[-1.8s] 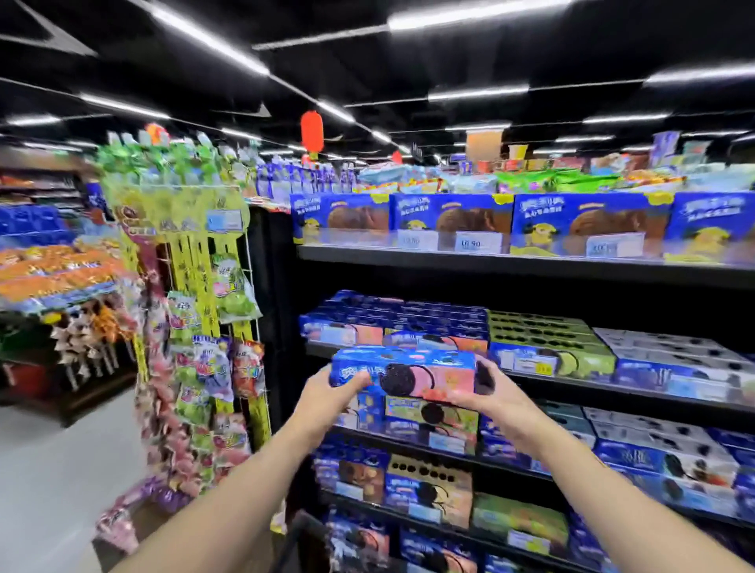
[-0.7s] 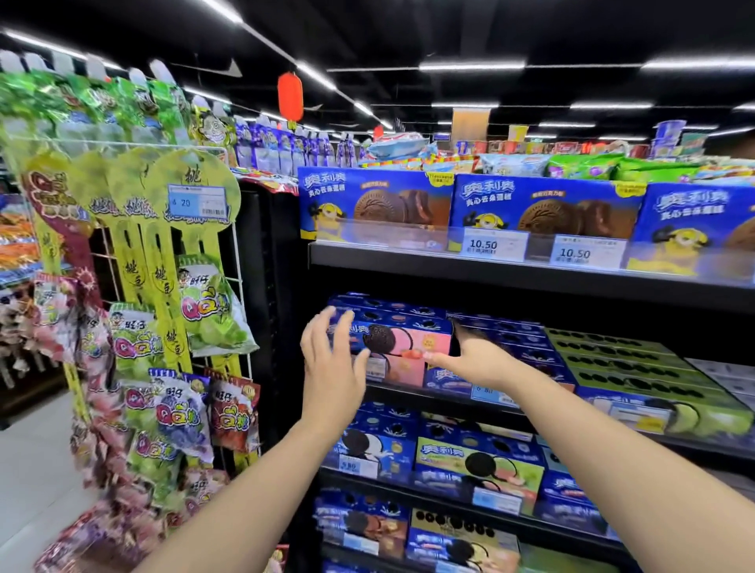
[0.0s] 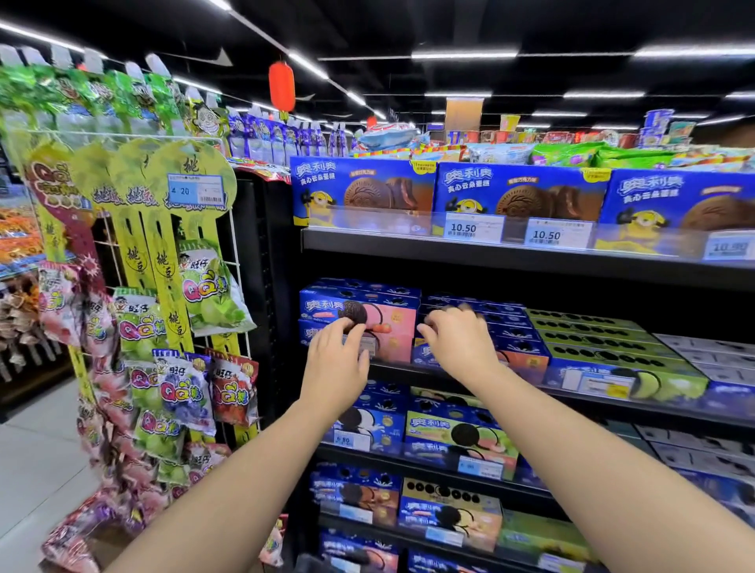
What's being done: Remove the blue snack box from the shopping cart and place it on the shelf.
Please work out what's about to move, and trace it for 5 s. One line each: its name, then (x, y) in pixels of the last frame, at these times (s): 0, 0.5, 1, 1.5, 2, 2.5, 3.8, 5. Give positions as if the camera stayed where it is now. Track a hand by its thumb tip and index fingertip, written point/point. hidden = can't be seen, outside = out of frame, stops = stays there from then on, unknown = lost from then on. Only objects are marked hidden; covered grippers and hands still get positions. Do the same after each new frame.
blue, orange and purple Oreo box: hidden hidden outside outside outside outside (543, 546) (505, 336)
left hand: (364, 352)/(358, 325) (428, 462)/(424, 451) outside outside outside outside (498, 490)/(467, 466) (465, 334)/(444, 329)
right hand: (421, 323)/(428, 323) (454, 458)/(459, 466) outside outside outside outside outside/(573, 564) (547, 352)/(554, 338)

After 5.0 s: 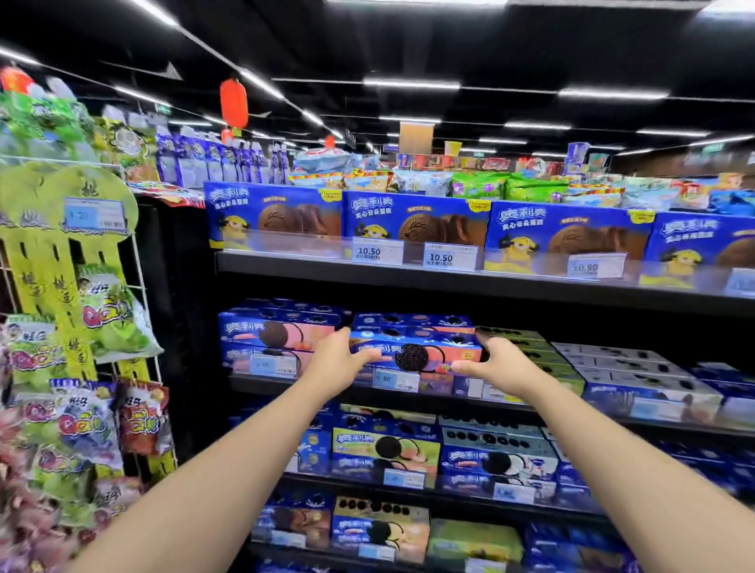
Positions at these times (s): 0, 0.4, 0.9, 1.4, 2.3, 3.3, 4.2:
blue, orange and purple Oreo box: (415, 351) (419, 348) (403, 327) stops
left hand: (378, 351)/(359, 347) (370, 348)/(373, 319) (388, 361)/(388, 345) (445, 471)/(444, 464) outside outside outside
right hand: (450, 365)/(460, 351) (446, 357)/(466, 340) (455, 353)/(453, 348) (469, 458)/(462, 451) outside outside outside

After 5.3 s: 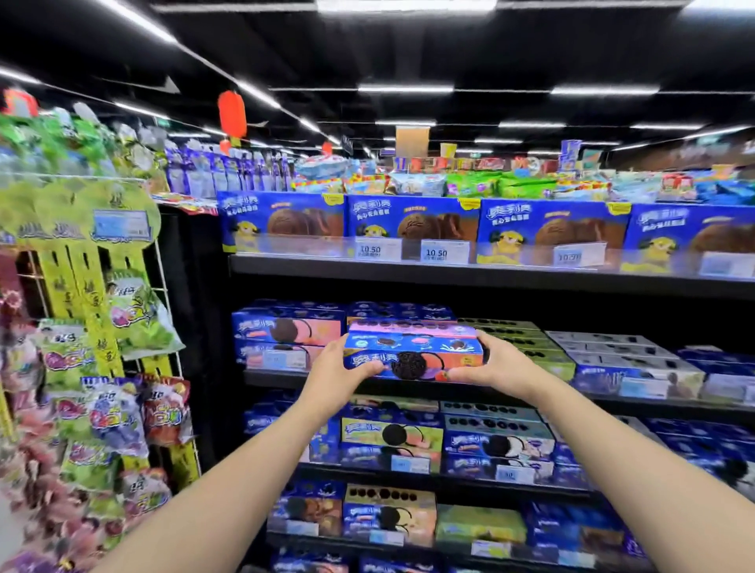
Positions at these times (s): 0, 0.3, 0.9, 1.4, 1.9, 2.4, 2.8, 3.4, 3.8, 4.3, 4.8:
blue, orange and purple Oreo box: (413, 356) (413, 350) (418, 343) (416, 339) (405, 335) (398, 335) stops
left hand: (382, 362)/(372, 346) (384, 355)/(369, 339) (380, 338)/(357, 322) (377, 336)/(351, 324) (385, 354)/(386, 336) (396, 365)/(394, 349) (396, 368)/(394, 353) (375, 356)/(369, 343) (375, 354)/(369, 339) (400, 388)/(397, 385) outside
right hand: (447, 375)/(455, 342) (444, 366)/(454, 355) (449, 354)/(461, 342) (445, 346)/(460, 346) (446, 349)/(456, 334) (442, 360)/(451, 326) (441, 356)/(451, 323) (437, 351)/(451, 333) (437, 354)/(456, 337) (460, 378)/(457, 378) outside

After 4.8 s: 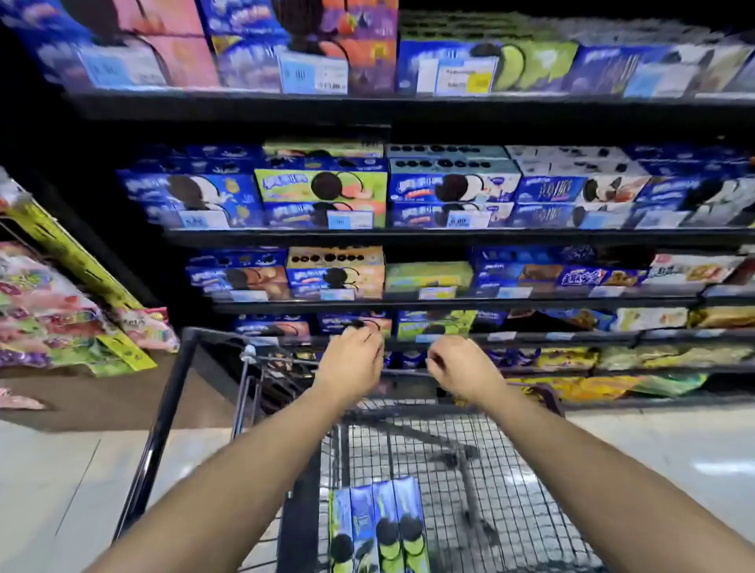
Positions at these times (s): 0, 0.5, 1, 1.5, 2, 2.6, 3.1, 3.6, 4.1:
blue and green Oreo box: (410, 526) (410, 526) (410, 526) (411, 528) (434, 449) (442, 274) (486, 133) outside outside
left hand: (382, 348)/(379, 345) (381, 504)/(375, 472) (382, 528)/(375, 480) (379, 521)/(376, 482) (408, 408)/(395, 403) (391, 237)/(373, 240) (414, 122)/(384, 108) (499, 19)/outside outside
right hand: (433, 361)/(438, 368) (407, 489)/(412, 462) (393, 478)/(407, 481) (405, 553)/(417, 508) (425, 466)/(411, 433) (485, 298)/(467, 297) (539, 188)/(535, 163) (644, 33)/outside (588, 2)/outside

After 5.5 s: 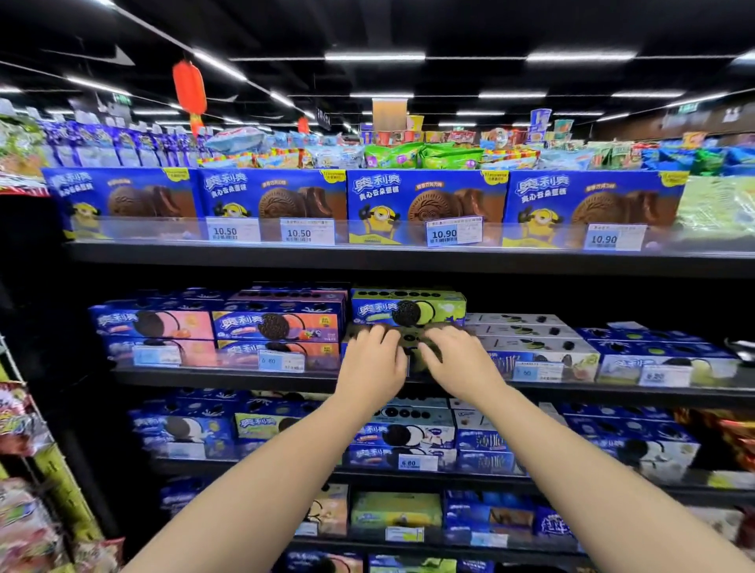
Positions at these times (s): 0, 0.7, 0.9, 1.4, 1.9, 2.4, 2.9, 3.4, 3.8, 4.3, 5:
blue and green Oreo box: outside outside outside outside outside outside outside (384, 471) (430, 358) (421, 332) (402, 331)
left hand: (399, 348)/(396, 338) outside outside outside outside outside (313, 568)/(308, 567) (332, 453)/(324, 426) (392, 366)/(366, 329) (381, 340)/(352, 308) (386, 363)/(380, 343)
right hand: (421, 345)/(421, 338) outside outside outside outside outside outside (431, 514)/(440, 484) (473, 384)/(478, 341) (452, 344)/(494, 360) (453, 350)/(464, 346)

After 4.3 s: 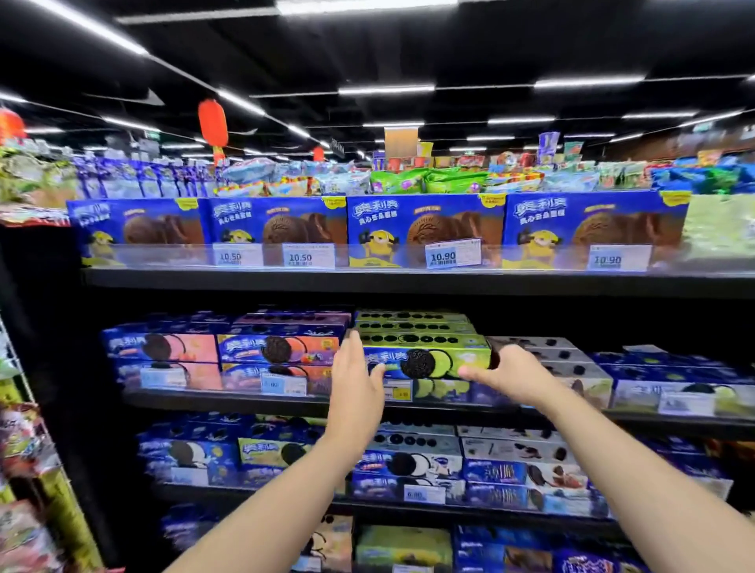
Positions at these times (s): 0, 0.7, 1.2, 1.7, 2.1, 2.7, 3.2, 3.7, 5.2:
blue and green Oreo box: (422, 356) (405, 354) stops
blue and white Oreo Thins box: outside outside outside outside outside outside outside outside (655, 385)
left hand: (382, 365)/(353, 332) (388, 388)/(382, 367) (376, 486)/(375, 472) outside outside outside outside outside (551, 368)/(523, 348)
right hand: (455, 369)/(500, 386) (456, 375)/(468, 371) (420, 477)/(428, 477) outside outside outside outside outside (680, 389)/(655, 368)

